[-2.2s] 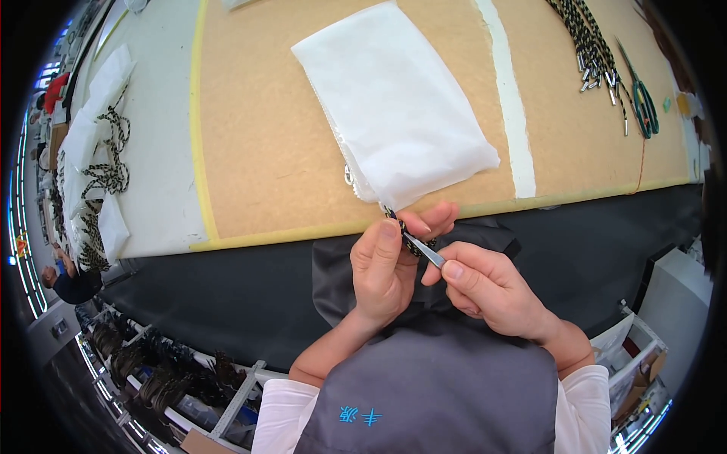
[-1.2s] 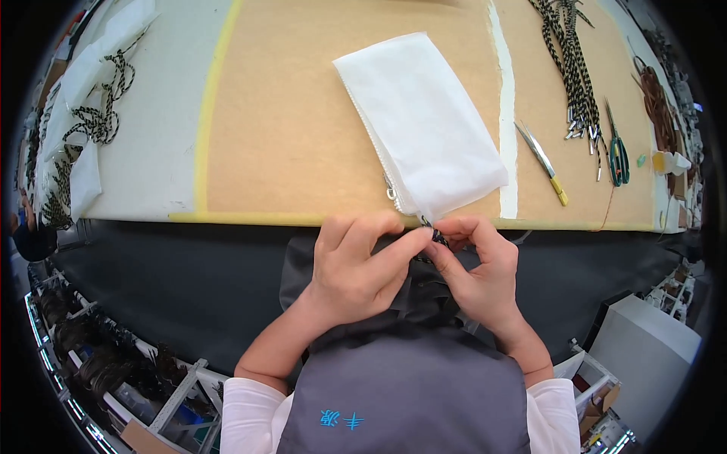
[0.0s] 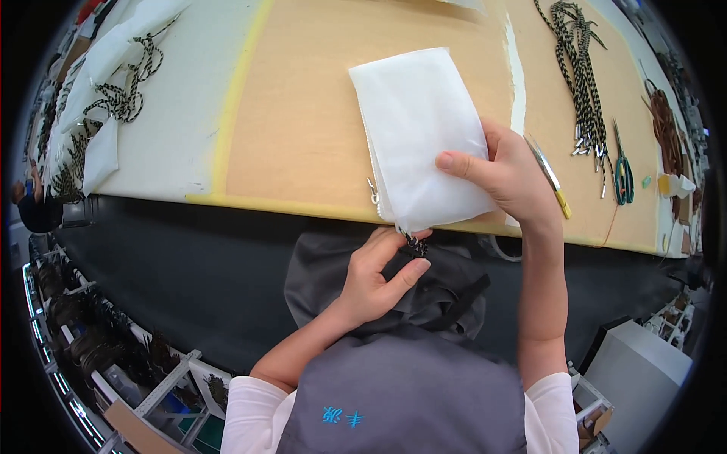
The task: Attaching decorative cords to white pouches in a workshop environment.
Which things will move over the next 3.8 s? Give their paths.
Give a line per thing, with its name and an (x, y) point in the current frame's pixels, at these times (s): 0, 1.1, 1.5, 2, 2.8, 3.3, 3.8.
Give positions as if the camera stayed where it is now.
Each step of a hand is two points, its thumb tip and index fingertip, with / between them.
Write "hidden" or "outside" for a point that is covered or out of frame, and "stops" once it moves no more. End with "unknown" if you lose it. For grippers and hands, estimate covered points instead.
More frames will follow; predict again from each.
white zippered pouch: (420, 136) (559, 122) (542, 120) (506, 125) (440, 133) stops
black and yellow braided cord: (416, 247) (437, 219) (421, 217) (401, 243) (403, 252) (407, 242) (410, 246)
left hand: (424, 262)/(424, 236) (359, 255)/(370, 227) (345, 257)/(359, 243) (422, 262)/(435, 221) (395, 236)/(417, 229) stops
right hand: (442, 155)/(440, 139) (551, 153)/(530, 131) (543, 148)/(508, 122) (532, 160)/(483, 126) (471, 218)/(466, 218) (412, 258)/(418, 260) (415, 264)/(422, 262)

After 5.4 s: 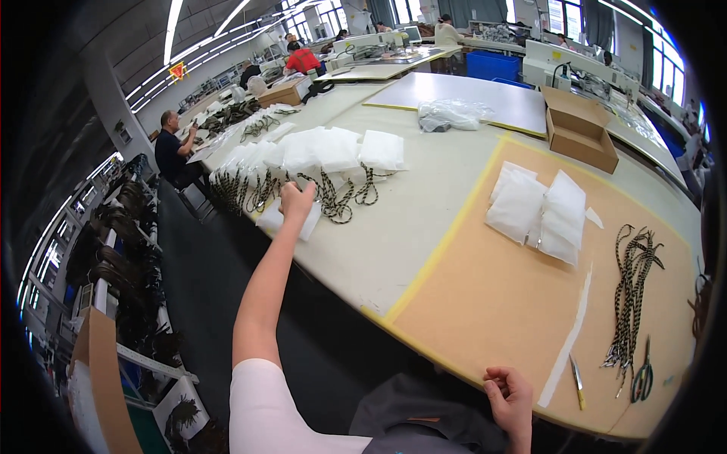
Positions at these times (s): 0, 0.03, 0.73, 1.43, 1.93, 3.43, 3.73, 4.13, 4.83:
white zippered pouch: (302, 152) (319, 145) stops
white zippered pouch: (565, 207) (565, 207) (554, 205) (518, 321) (519, 336) (524, 326) stops
black and yellow braided cord: hidden hidden hidden hidden (640, 293) (536, 385) (527, 402) (497, 453) (497, 414)
left hand: (312, 185)/(300, 189) (323, 190)/(312, 191) (552, 195)/(537, 196) (500, 317)/(495, 307) (495, 372)/(500, 353) (451, 369)/(464, 369) (415, 355)/(430, 349) (420, 401)/(438, 405) (492, 382)/(496, 371)
right hand: (490, 382)/(494, 371) (491, 382)/(494, 372) (483, 386)/(485, 379) (622, 323)/(621, 323) (636, 297)/(636, 300) (621, 375)/(617, 360) (646, 403)/(649, 388) unknown

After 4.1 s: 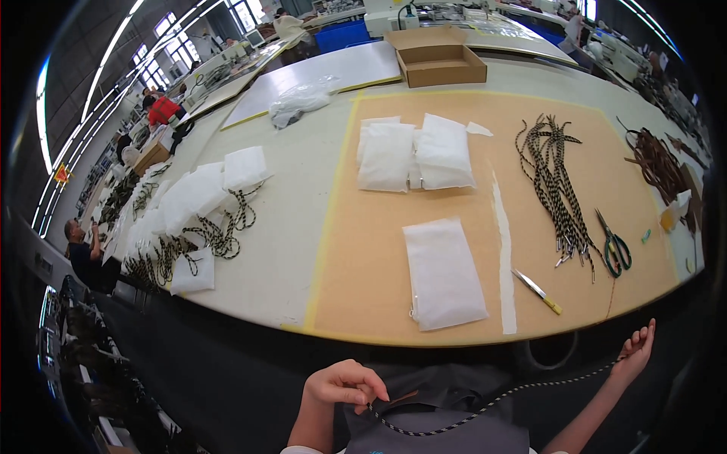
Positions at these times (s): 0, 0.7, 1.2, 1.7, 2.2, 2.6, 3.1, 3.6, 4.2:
white zippered pouch: (444, 274) (444, 274) (447, 278) (469, 314) (472, 315) (472, 311) stops
black and yellow braided cord: (491, 403) (464, 370) (471, 351) (516, 341) (515, 349) (529, 330) (456, 379) (473, 375) (460, 363)
left hand: (368, 399)/(389, 394) (434, 347)/(434, 333) (436, 291)/(425, 247) (467, 337)/(454, 293) (469, 355)/(471, 306) (474, 361)/(473, 309) (474, 353)/(472, 307) (476, 353)/(477, 327) (452, 362)/(449, 359)
right hand: (653, 328)/(654, 317) (462, 376)/(464, 369) (475, 355)/(471, 351) (516, 345)/(515, 344) (511, 349)/(518, 346) (527, 337)/(529, 335) (456, 379)/(451, 374) (465, 376)/(462, 367) (473, 369)/(476, 353)

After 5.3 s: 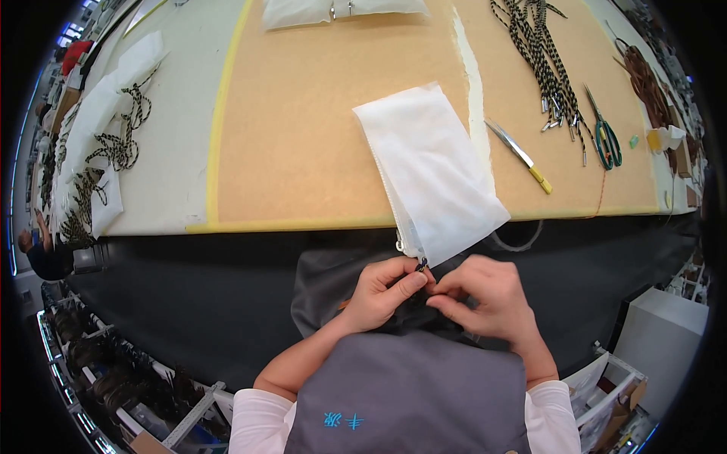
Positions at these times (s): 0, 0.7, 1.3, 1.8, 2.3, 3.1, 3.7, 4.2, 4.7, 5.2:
white zippered pouch: (429, 173) (409, 115) (386, 119) (390, 137) stops
black and yellow braided cord: (421, 268) (398, 222) (399, 192) (394, 239) (387, 266) (402, 241) (400, 244) (397, 250) (393, 253) (390, 253)
left hand: (422, 277)/(430, 281) (396, 251)/(408, 253) (382, 243)/(400, 250) (391, 280)/(411, 279) (385, 281)/(393, 267) (375, 276)/(384, 276) (389, 300)/(393, 280) (386, 305)/(391, 288) (384, 312)/(393, 301) (387, 311)/(396, 297)
right hand: (439, 297)/(446, 289) (404, 227)/(415, 234) (429, 183)/(425, 207) (398, 262)/(403, 260) (473, 249)/(474, 241) (392, 274)/(402, 285) (391, 278)/(392, 281) (391, 277)/(390, 280) (385, 272)/(369, 276) (382, 270)/(371, 280)

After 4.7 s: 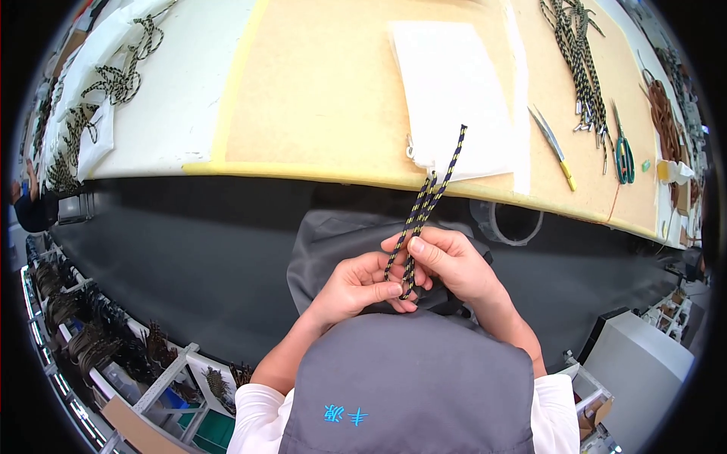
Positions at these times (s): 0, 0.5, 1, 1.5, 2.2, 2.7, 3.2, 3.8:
black and yellow braided cord: (418, 221) (416, 222) (418, 224) (430, 194) (428, 190) (426, 184) (426, 189) (395, 194)
left hand: (399, 286)/(409, 274) (403, 285)/(412, 271) (395, 258)/(397, 236) (424, 207)/(430, 200) (411, 200)/(419, 203) (410, 195)/(417, 202) (410, 204)/(409, 204) (395, 206)/(391, 198)
right hand: (411, 241)/(389, 244) (408, 238)/(391, 248) (407, 246)/(398, 251) (425, 244)/(430, 235) (462, 177)/(464, 166) (468, 165)/(467, 153) (469, 168)/(473, 157) (376, 165)/(378, 156)

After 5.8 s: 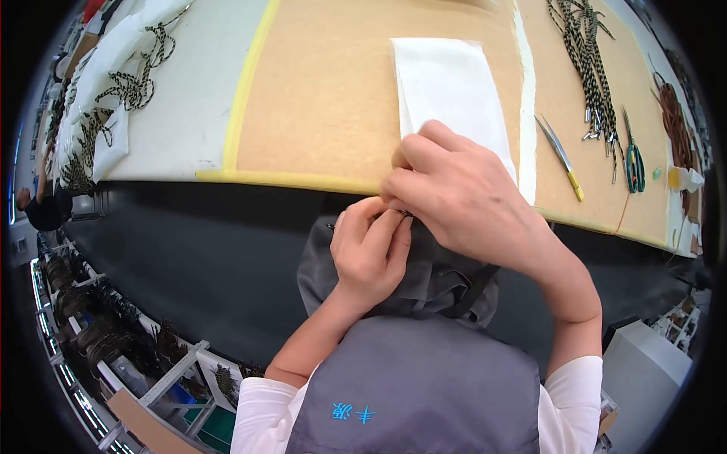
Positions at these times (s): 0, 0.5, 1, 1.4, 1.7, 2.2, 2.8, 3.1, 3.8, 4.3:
white zippered pouch: (451, 108) (451, 108) (451, 108) (451, 108) (451, 108) (451, 108) (451, 108) (451, 108) (470, 128) (473, 121)
black and yellow braided cord: (404, 212) (399, 209) (411, 214) (412, 219) (408, 230) (415, 222) (421, 224) (424, 226) (438, 233) (436, 227)
left hand: (405, 219)/(400, 212) (401, 221)/(391, 217) (404, 224)/(402, 220) (405, 222)/(401, 219) (392, 223)/(410, 222) (411, 232)/(408, 230) (416, 240)/(413, 232) (417, 232)/(420, 237) (431, 229)/(441, 220) (430, 223)/(447, 216)
right hand: (414, 201)/(414, 197) (434, 219)/(429, 206) (423, 230)/(430, 221) (428, 240)/(439, 239) (424, 237)/(439, 233) (430, 239)/(437, 231) (431, 233)/(439, 222) (428, 242)/(438, 220) (438, 248)/(430, 243) (561, 154)/(563, 152)

